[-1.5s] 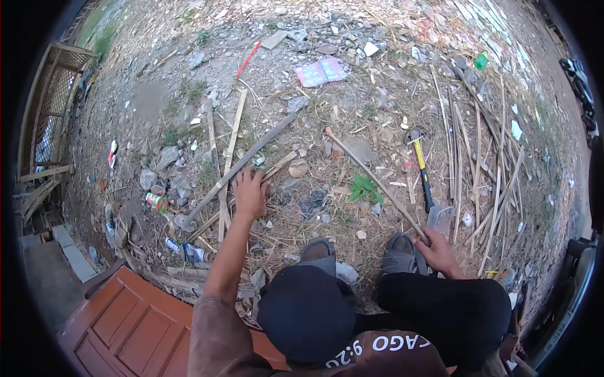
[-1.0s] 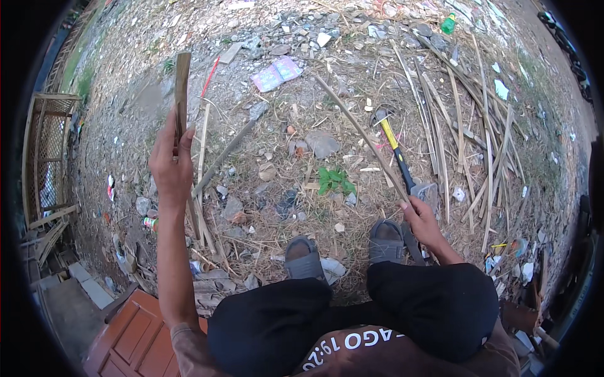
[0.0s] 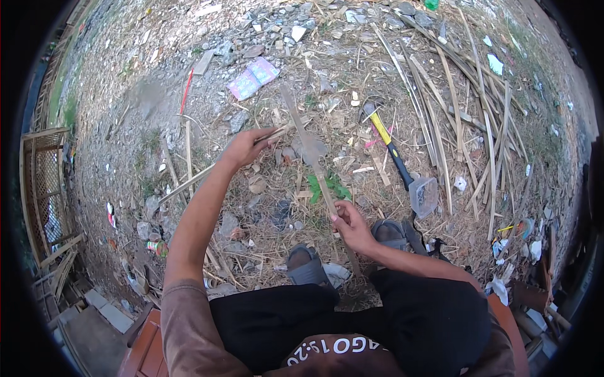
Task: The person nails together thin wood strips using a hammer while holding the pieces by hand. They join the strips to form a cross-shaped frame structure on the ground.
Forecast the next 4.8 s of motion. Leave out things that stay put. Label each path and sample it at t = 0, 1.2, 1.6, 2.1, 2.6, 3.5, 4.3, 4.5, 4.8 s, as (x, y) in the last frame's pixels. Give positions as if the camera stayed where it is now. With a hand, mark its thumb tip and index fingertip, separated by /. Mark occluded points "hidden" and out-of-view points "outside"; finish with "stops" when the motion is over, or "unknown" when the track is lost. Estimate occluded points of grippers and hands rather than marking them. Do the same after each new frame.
flat brown wood strip: (319, 177) (322, 197) (324, 197) (325, 197) (327, 196) (326, 197) (329, 200) (327, 204) (329, 208)
pale split wood strip: (222, 162) (208, 158) (212, 155) (215, 139) (218, 156) (216, 152) (229, 153) (232, 161) (238, 172)
left hand: (271, 141)/(276, 128) (266, 139)/(266, 127) (269, 137)/(266, 125) (267, 134)/(269, 120) (275, 133)/(276, 132) (275, 133)/(270, 131) (285, 135)/(277, 138) (283, 141)/(278, 145) (287, 152)/(283, 155)
right hand: (332, 216)/(331, 207) (332, 239)/(333, 234) (333, 240)/(334, 235) (333, 239)/(334, 234) (335, 239)/(335, 232) (336, 239)/(336, 234) (337, 242)/(338, 241) (335, 244)/(338, 247) (337, 251)/(342, 254)

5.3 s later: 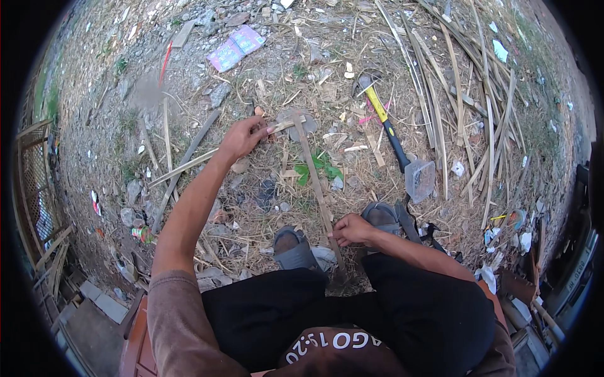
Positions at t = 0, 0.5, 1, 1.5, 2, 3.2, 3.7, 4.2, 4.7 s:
flat brown wood strip: (318, 190) (325, 193) (326, 197) (327, 198) (325, 200) (353, 198) stops
pale split wood strip: (219, 151) (224, 167) (230, 169) (231, 167) (235, 169) (243, 162) stops
left hand: (270, 129)/(262, 131) (279, 141)/(276, 137) (279, 143)/(278, 139) (279, 141)/(279, 136) (280, 150)/(282, 137) (319, 171)/(319, 152) (314, 174)/(304, 173) (322, 180)/(316, 158) (308, 169)/(314, 161)
right hand: (327, 234)/(332, 238) (332, 242)/(335, 245) (335, 244)/(336, 247) (334, 243)/(335, 245) (328, 220)/(334, 198) (351, 205)/(364, 174) (351, 205)/(361, 174) (349, 204)/(358, 172) (354, 205)/(362, 175)

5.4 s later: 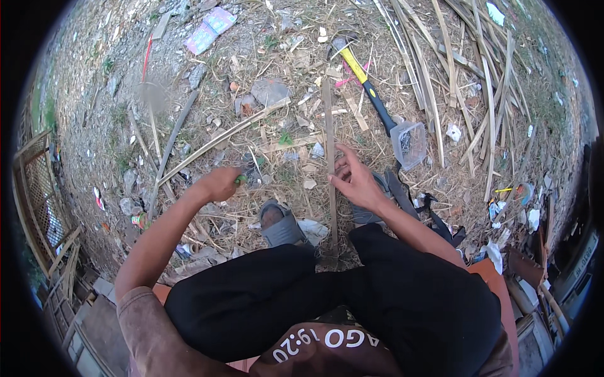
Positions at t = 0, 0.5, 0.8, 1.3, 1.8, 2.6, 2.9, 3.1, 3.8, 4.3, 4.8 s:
flat brown wood strip: (331, 168) (329, 172) (302, 167) (308, 171) (311, 166) (311, 171) stops
left hand: (237, 184)/(237, 181) (98, 202)/(83, 198) (201, 123)/(205, 108) (259, 120)/(270, 102) (250, 119)/(273, 99) (254, 117)/(286, 98) (252, 114)/(284, 96) (254, 113)/(287, 96) (254, 109)/(282, 89) (251, 110)/(280, 91) (252, 112)/(285, 94)
right hand: (332, 178)/(339, 145) (329, 178)/(333, 149) (303, 171)/(302, 152) (309, 175)/(302, 144) (310, 175)/(305, 139) (309, 174)/(302, 140) stops

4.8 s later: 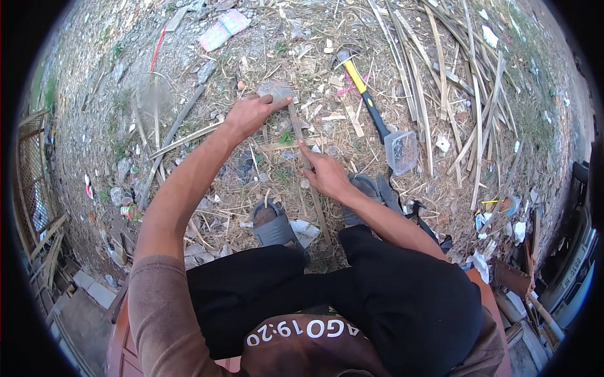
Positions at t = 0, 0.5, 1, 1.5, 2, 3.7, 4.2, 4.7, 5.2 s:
left hand: (259, 111)/(292, 98) (256, 113)/(288, 98) (259, 113)/(287, 98) (252, 110)/(265, 94) (332, 155)/(349, 138) (252, 143)/(260, 136) (251, 144)/(258, 137) (250, 140)/(258, 133) (257, 138)/(262, 132)
right hand: (307, 172)/(301, 141) (305, 174)/(301, 140) (400, 153)/(403, 147) (392, 152)/(396, 152) (380, 167)/(375, 165) (390, 146)/(394, 144) (393, 144)/(398, 136) (401, 143)/(402, 140) (402, 148)/(406, 144)

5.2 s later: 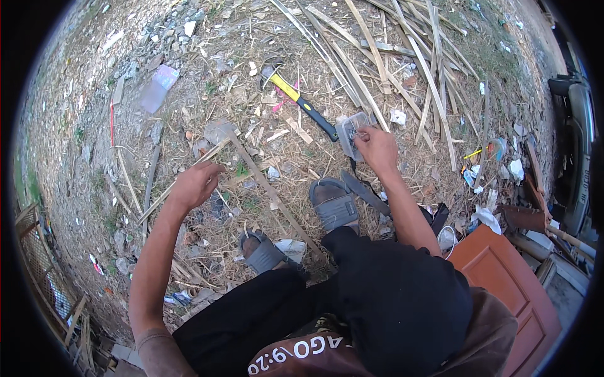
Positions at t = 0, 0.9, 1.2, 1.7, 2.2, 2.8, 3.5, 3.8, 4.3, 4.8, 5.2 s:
yellow and black claw hammer: (299, 99) (299, 99) (299, 99) (299, 99) (299, 99) (299, 99) (305, 101) (305, 97) (303, 117) (306, 112) (326, 107)
small metal nail: hidden hidden hidden (356, 134) (256, 134) (228, 140) (235, 135) (235, 134) (236, 135) (241, 134) (241, 133)
left hand: (215, 179)/(219, 172) (214, 179)/(219, 172) (213, 181)/(217, 175) (218, 176)/(223, 169) (242, 149)/(230, 133) (230, 141)/(225, 137) (235, 135)/(231, 133) (233, 134)/(227, 131) (235, 134)/(229, 133) (242, 136)/(236, 134) (243, 134)/(238, 131)
right hand: (356, 137)/(360, 131) (351, 134)/(355, 130) (350, 135)/(354, 134) (357, 134)/(363, 133) (259, 135)/(261, 134) (281, 122)/(289, 108) (311, 115)/(312, 99) (312, 108)/(312, 96) (301, 130)/(302, 118) (304, 128)/(307, 114) (320, 126)/(326, 113)

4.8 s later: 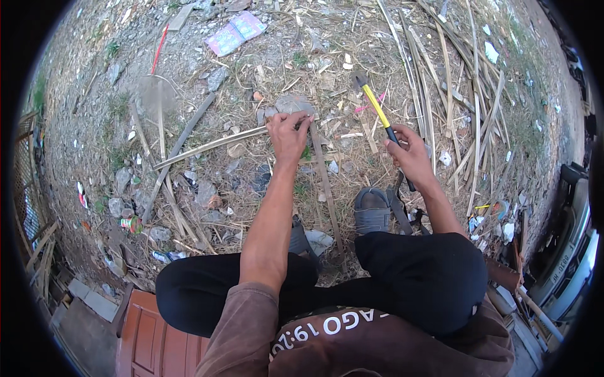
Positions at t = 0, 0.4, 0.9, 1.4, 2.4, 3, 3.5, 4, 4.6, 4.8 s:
yellow and black claw hammer: (388, 127) (417, 136) (398, 135) (369, 132) (360, 150) (348, 154) (348, 149) (371, 138) (361, 141) (356, 135)
small metal nail: (311, 118) (311, 116) (313, 117) (314, 119) (307, 117) (305, 114) (270, 88) (286, 92) (302, 118) (303, 117)
left hand: (311, 120)/(305, 115) (313, 119)/(308, 113) (315, 119)/(308, 114) (314, 121)/(310, 115) (304, 119)/(303, 115) (301, 114)/(299, 110) (271, 87)/(266, 87) (289, 89)/(285, 91) (301, 120)/(295, 118) (303, 119)/(297, 118)
right hand: (385, 142)/(387, 129) (411, 151)/(414, 141) (395, 148)/(396, 139) (368, 147)/(370, 132) (356, 163)/(358, 150) (348, 165)/(346, 152) (349, 160)/(343, 148) (372, 151)/(368, 137) (363, 153)/(358, 139) (360, 145)/(354, 132)

